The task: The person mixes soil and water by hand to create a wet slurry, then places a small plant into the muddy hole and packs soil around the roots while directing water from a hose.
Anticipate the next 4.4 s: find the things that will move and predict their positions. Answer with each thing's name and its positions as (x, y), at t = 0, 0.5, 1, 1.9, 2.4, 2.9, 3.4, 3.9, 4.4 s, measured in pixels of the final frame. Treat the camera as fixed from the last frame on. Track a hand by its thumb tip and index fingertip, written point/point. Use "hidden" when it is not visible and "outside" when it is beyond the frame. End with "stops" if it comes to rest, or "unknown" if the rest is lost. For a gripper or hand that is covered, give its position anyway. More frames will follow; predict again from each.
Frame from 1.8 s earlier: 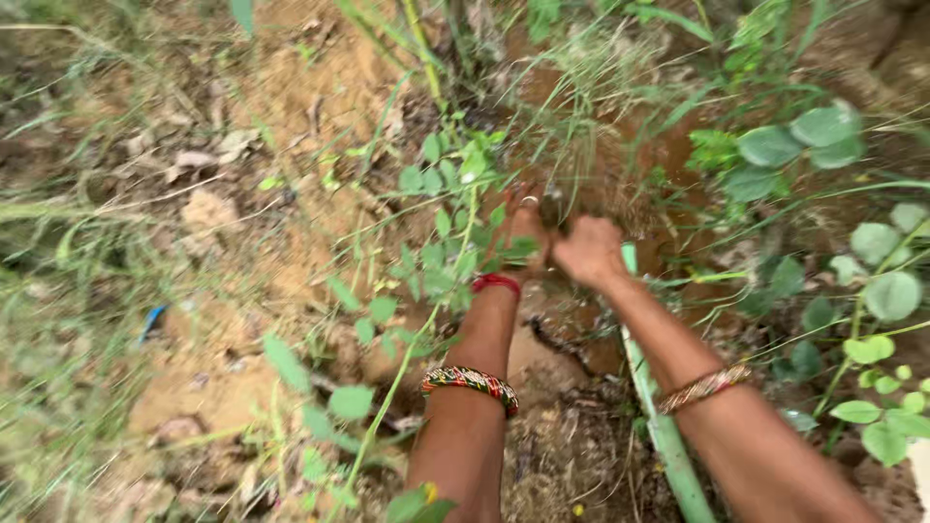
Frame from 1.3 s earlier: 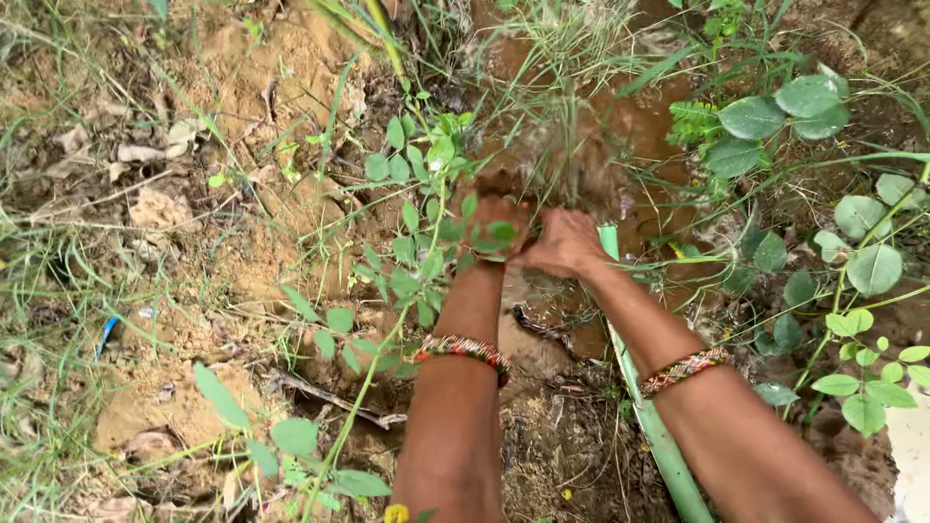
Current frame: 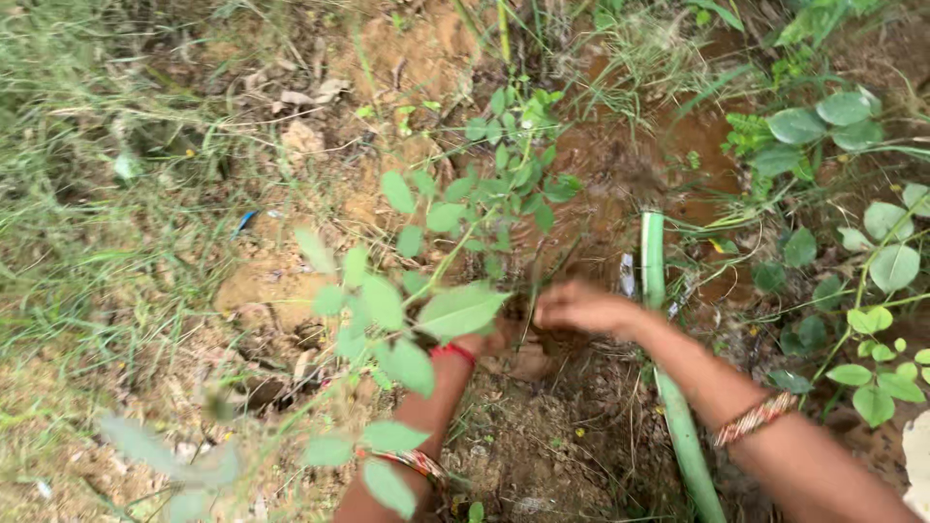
left hand: (495, 313)/(484, 311) (571, 181)/(569, 152) (571, 158)/(568, 138) (555, 254)/(541, 254) (502, 307)/(496, 304) (437, 324)/(429, 318) (566, 240)/(557, 235) (575, 204)/(580, 196) (560, 236)/(557, 232)
right hand: (539, 321)/(538, 306) (597, 181)/(595, 141) (572, 174)/(585, 115) (557, 289)/(592, 261) (508, 327)/(544, 275) (457, 357)/(457, 304) (595, 211)/(591, 191) (603, 201)/(618, 182) (585, 244)/(604, 239)

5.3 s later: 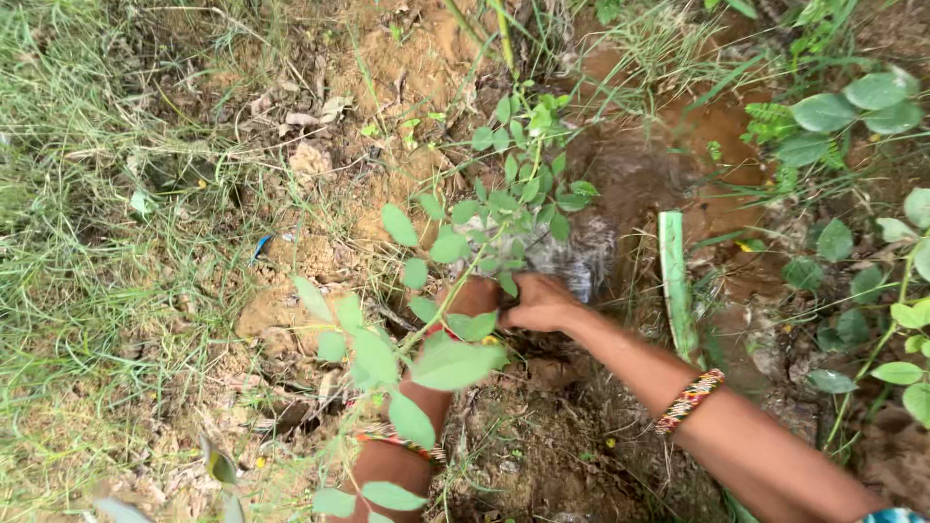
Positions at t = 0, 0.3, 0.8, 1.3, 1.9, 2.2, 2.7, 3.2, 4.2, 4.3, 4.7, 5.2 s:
green garden hose: (684, 341) (684, 341) (684, 341) (684, 341) (684, 341) (684, 341) (684, 341) (684, 341) (684, 341) (690, 339) (677, 335) (663, 345)
left hand: (490, 313)/(487, 301) (430, 312)/(422, 298) (492, 271)/(488, 253) (481, 219)/(470, 197) (503, 212)/(460, 161) (490, 223)/(471, 198) (492, 254)/(480, 239) (463, 249)/(457, 236) (638, 254)/(638, 216) (649, 245)/(651, 212) (614, 248)/(609, 227) (580, 252)/(567, 239)
right hand: (506, 328)/(511, 299) (443, 357)/(437, 323) (567, 253)/(563, 241) (537, 203)/(532, 169) (527, 192)/(527, 169) (524, 203)/(522, 181) (513, 260)/(525, 248) (458, 309)/(453, 292) (653, 219)/(656, 199) (661, 234)/(660, 213) (623, 221)/(617, 200) (591, 235)/(576, 223)

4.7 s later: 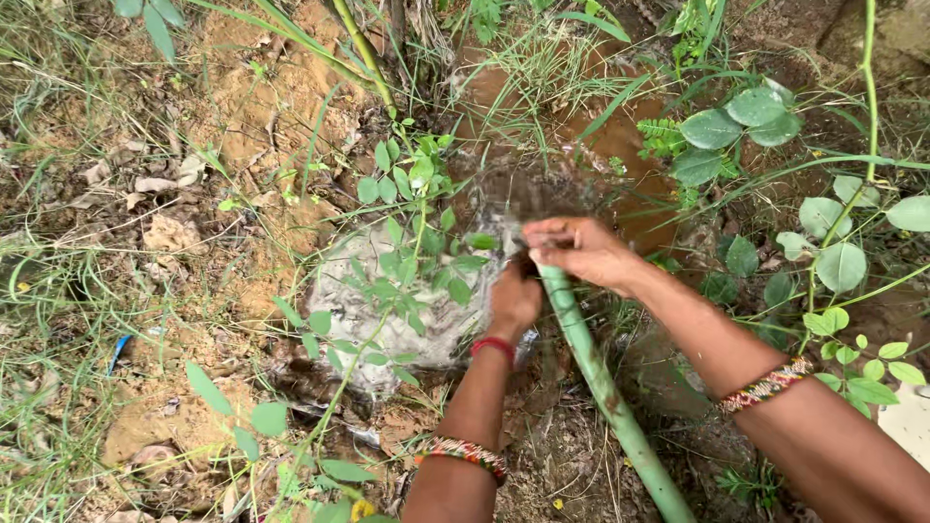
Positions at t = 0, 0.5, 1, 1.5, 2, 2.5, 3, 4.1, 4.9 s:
green garden hose: (602, 389) (590, 397) (592, 406) stops
left hand: (534, 279)/(527, 254) (500, 290)/(485, 276) (592, 265)/(580, 212) (590, 251)/(573, 233) (610, 299)/(589, 282) (656, 352)/(614, 311) (607, 322)/(553, 271) (619, 364)/(595, 323) (561, 220)/(556, 169)
right hand: (535, 256)/(527, 230) (506, 271)/(489, 258) (590, 191)/(589, 183) (578, 206)/(581, 199) (607, 270)/(601, 269) (637, 310)/(626, 288) (566, 272)/(554, 247) (631, 343)/(610, 325) (567, 187)/(572, 124)

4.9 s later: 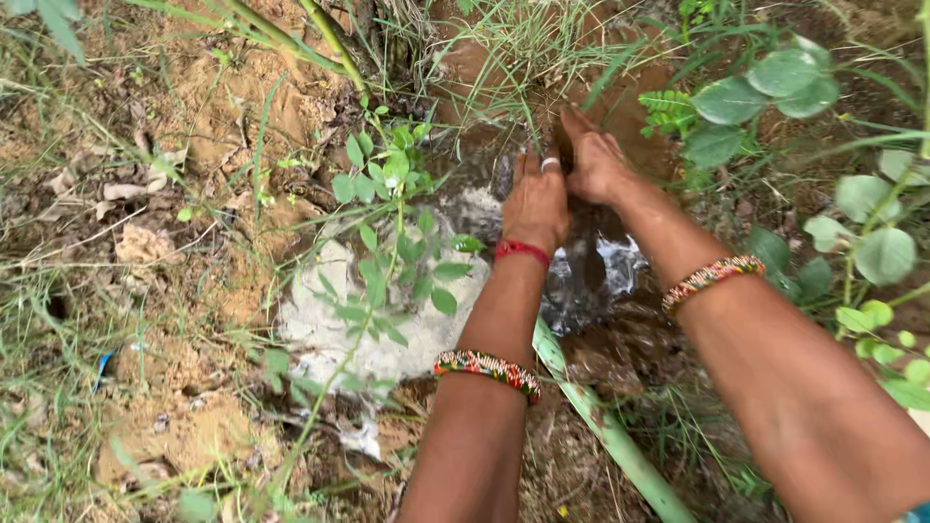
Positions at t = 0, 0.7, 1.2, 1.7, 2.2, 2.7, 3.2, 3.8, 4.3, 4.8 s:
left hand: (555, 209)/(548, 153) (554, 165)/(543, 126) (553, 178)/(548, 165) (556, 232)/(555, 223) (665, 263)/(657, 257) (594, 219)/(596, 215) (501, 157)/(499, 159) (519, 171)/(517, 187) (515, 184)/(517, 189) (510, 177)/(511, 182)
right hand: (561, 172)/(565, 101) (576, 173)/(574, 112) (581, 195)/(582, 171) (590, 246)/(589, 218) (696, 262)/(683, 230) (639, 227)/(628, 199) (513, 147)/(499, 82) (523, 170)/(520, 160) (513, 168)/(505, 146) (500, 154)/(506, 148)

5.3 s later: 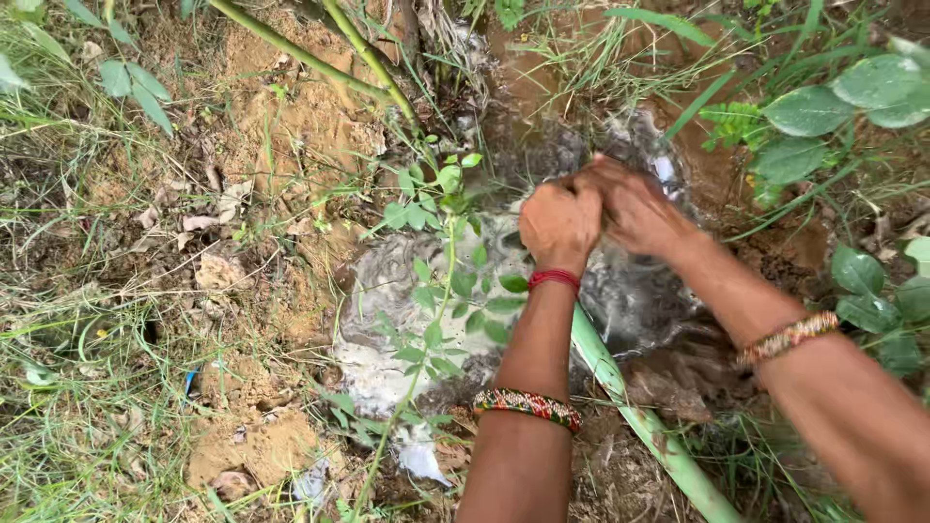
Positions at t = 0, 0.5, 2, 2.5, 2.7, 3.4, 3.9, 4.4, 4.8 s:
green garden hose: (619, 392) (619, 392) (619, 392) (619, 392) (619, 392) (619, 392) (619, 392) (686, 433) (734, 424)
left hand: (582, 176)/(575, 189) (591, 238)/(573, 252) (491, 348)/(484, 335) (489, 349)/(488, 342) (499, 344)/(497, 346) (527, 391)/(524, 379) (568, 437)/(557, 418) (561, 410)/(558, 391) (608, 394)/(597, 381)
right hand: (588, 224)/(574, 178) (600, 240)/(596, 228) (604, 324)/(565, 281) (503, 366)/(502, 338) (513, 348)/(512, 329) (567, 374)/(577, 374) (593, 435)/(584, 399) (613, 353)/(623, 304) (679, 344)/(706, 304)

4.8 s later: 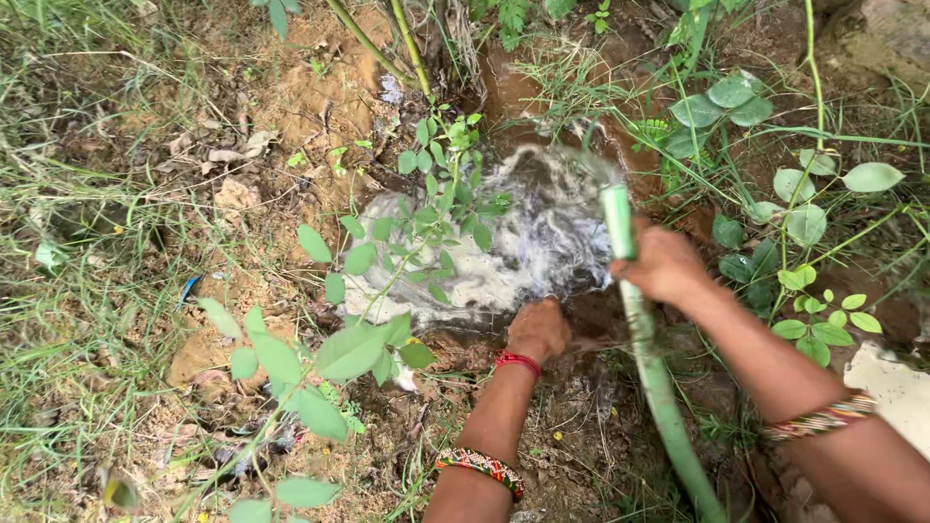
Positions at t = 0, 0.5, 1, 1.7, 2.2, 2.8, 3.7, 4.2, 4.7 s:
green garden hose: (650, 363) (692, 356) (653, 360) (647, 355) stops
left hand: (556, 325)/(548, 320) (566, 324)/(558, 329) (564, 305)/(553, 299) (536, 267)/(537, 217) (537, 244)/(522, 234) (532, 271)/(524, 275) (552, 333)/(541, 325) (549, 342)/(534, 336) (355, 291)/(351, 262)
right hand: (611, 275)/(632, 251) (647, 265)/(668, 216) (612, 264)/(628, 196) (554, 246)/(560, 201) (557, 216)/(578, 189) (555, 248)/(573, 252) (575, 344)/(579, 320) (594, 335)/(572, 325) (418, 305)/(409, 276)

